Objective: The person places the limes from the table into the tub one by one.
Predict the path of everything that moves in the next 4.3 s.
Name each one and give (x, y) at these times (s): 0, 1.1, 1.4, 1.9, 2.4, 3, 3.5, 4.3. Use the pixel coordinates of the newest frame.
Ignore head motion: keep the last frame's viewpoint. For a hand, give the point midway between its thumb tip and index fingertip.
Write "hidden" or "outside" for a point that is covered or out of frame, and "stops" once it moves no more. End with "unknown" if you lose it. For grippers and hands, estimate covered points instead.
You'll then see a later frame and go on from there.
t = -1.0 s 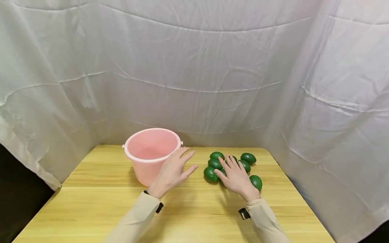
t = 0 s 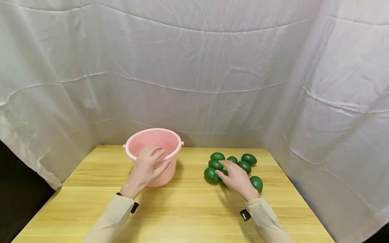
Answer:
green lime: (257, 184) (257, 184) (257, 184) (254, 183) (257, 180) (256, 171) (252, 165) (232, 162)
left hand: (170, 157) (144, 160) stops
right hand: (218, 166) (243, 171) (250, 173) (254, 179) (254, 176) (252, 167) (249, 161) (228, 159)

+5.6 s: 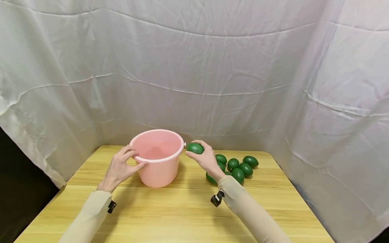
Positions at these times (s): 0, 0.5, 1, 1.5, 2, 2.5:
green lime: (195, 148) (184, 144) (178, 141) (174, 140) (170, 141) (167, 142)
right hand: (190, 147) (180, 142) (174, 140) (169, 140) (166, 141) (163, 141)

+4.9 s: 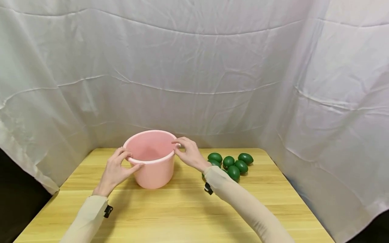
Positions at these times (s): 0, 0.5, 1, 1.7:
right hand: (174, 146) (186, 152) (195, 157) (212, 159)

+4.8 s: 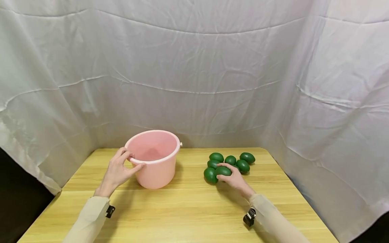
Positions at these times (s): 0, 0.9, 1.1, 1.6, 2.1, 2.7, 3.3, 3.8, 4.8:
green lime: (223, 172) (215, 166) (213, 164) (202, 159) (197, 156) (189, 147) (180, 141) (174, 139) (162, 143)
right hand: (218, 170) (210, 164) (207, 161) (197, 157) (191, 154) (183, 145) (175, 140) (169, 138) (156, 145)

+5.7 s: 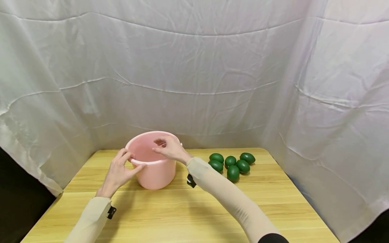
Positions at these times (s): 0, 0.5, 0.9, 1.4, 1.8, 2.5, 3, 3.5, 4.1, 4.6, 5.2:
green lime: (209, 176) (209, 176) (209, 176) (209, 176) (209, 176) (209, 176) (209, 176) (209, 176) (206, 177) (204, 178) (202, 170)
right hand: (154, 146) (157, 145) (164, 144) (180, 143) (185, 147) (200, 153) (208, 161) (209, 167) (203, 174) (200, 176) (198, 168)

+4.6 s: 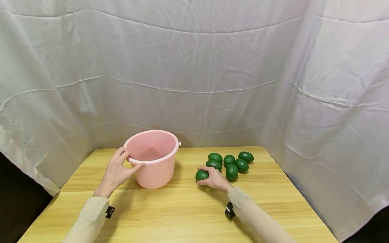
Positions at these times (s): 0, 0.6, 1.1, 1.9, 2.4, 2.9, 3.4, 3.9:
green lime: (202, 177) (200, 169) (200, 164) (194, 147) (182, 139) (174, 140) (167, 138) (161, 142)
right hand: (198, 175) (196, 167) (195, 161) (188, 145) (176, 138) (168, 139) (160, 139) (156, 143)

